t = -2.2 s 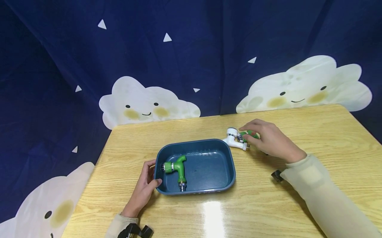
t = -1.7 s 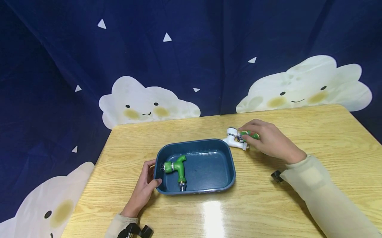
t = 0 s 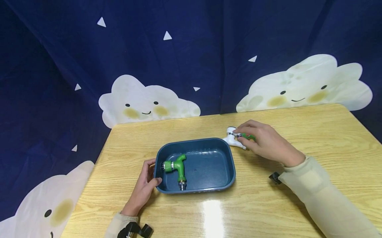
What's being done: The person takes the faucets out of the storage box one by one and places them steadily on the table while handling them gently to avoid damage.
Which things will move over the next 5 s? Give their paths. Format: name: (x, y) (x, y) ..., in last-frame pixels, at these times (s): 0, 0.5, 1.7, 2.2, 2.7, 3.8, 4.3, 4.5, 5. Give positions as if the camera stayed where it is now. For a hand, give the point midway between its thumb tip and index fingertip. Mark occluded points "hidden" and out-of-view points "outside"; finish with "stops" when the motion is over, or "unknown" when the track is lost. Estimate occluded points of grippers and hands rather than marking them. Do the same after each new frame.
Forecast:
right hand: (238, 136) (236, 138) (226, 141) (220, 142) (211, 145) (191, 149) (186, 151) (184, 152) (180, 154)

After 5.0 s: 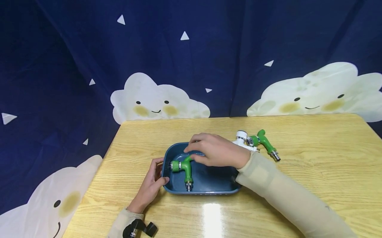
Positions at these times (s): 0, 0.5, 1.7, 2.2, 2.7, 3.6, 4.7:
right hand: (190, 155) (185, 159) (183, 166) (185, 169) (187, 170) (188, 173) (189, 173)

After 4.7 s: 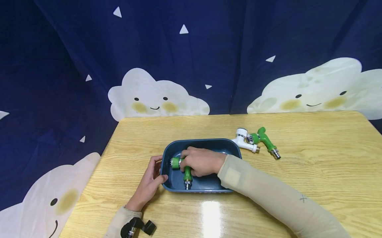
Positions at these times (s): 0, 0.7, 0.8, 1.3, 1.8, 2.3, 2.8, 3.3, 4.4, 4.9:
green faucet: (186, 165) (186, 165) (186, 164) (187, 165) (187, 162) (186, 159) (187, 156) (189, 154) (194, 151) (196, 149)
right hand: (188, 172) (188, 172) (188, 172) (188, 172) (188, 169) (188, 165) (188, 164) (190, 161) (196, 159) (198, 157)

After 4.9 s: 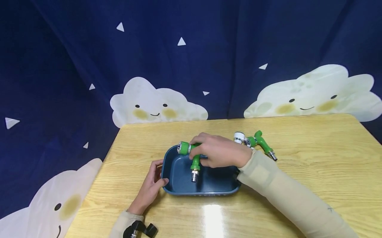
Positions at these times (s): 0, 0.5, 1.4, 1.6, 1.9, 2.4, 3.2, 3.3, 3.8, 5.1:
green faucet: (196, 152) (197, 150) (201, 149) (202, 148) (204, 146) (208, 144) (215, 143) (216, 143) (219, 143) (230, 143)
right hand: (198, 160) (200, 158) (203, 156) (204, 155) (206, 153) (210, 151) (217, 150) (217, 150) (221, 150) (231, 149)

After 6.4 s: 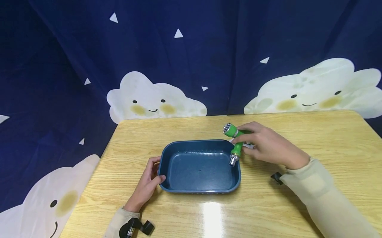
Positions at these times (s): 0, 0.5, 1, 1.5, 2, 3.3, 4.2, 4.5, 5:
green faucet: (239, 138) (243, 134) (248, 131) (253, 129) (255, 128) (264, 125) (268, 124) (270, 123) (273, 122)
right hand: (240, 145) (245, 142) (250, 139) (253, 136) (256, 136) (262, 132) (267, 131) (268, 130) (271, 129)

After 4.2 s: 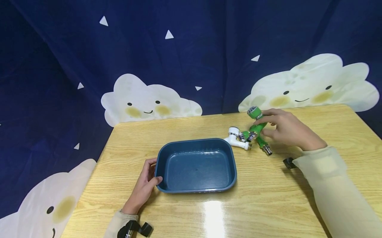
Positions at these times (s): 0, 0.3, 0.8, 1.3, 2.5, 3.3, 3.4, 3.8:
green faucet: (261, 121) (263, 120) (266, 119) (270, 119) (275, 119) (278, 121) stops
right hand: (260, 128) (262, 128) (265, 126) (268, 125) (273, 125) (275, 126) stops

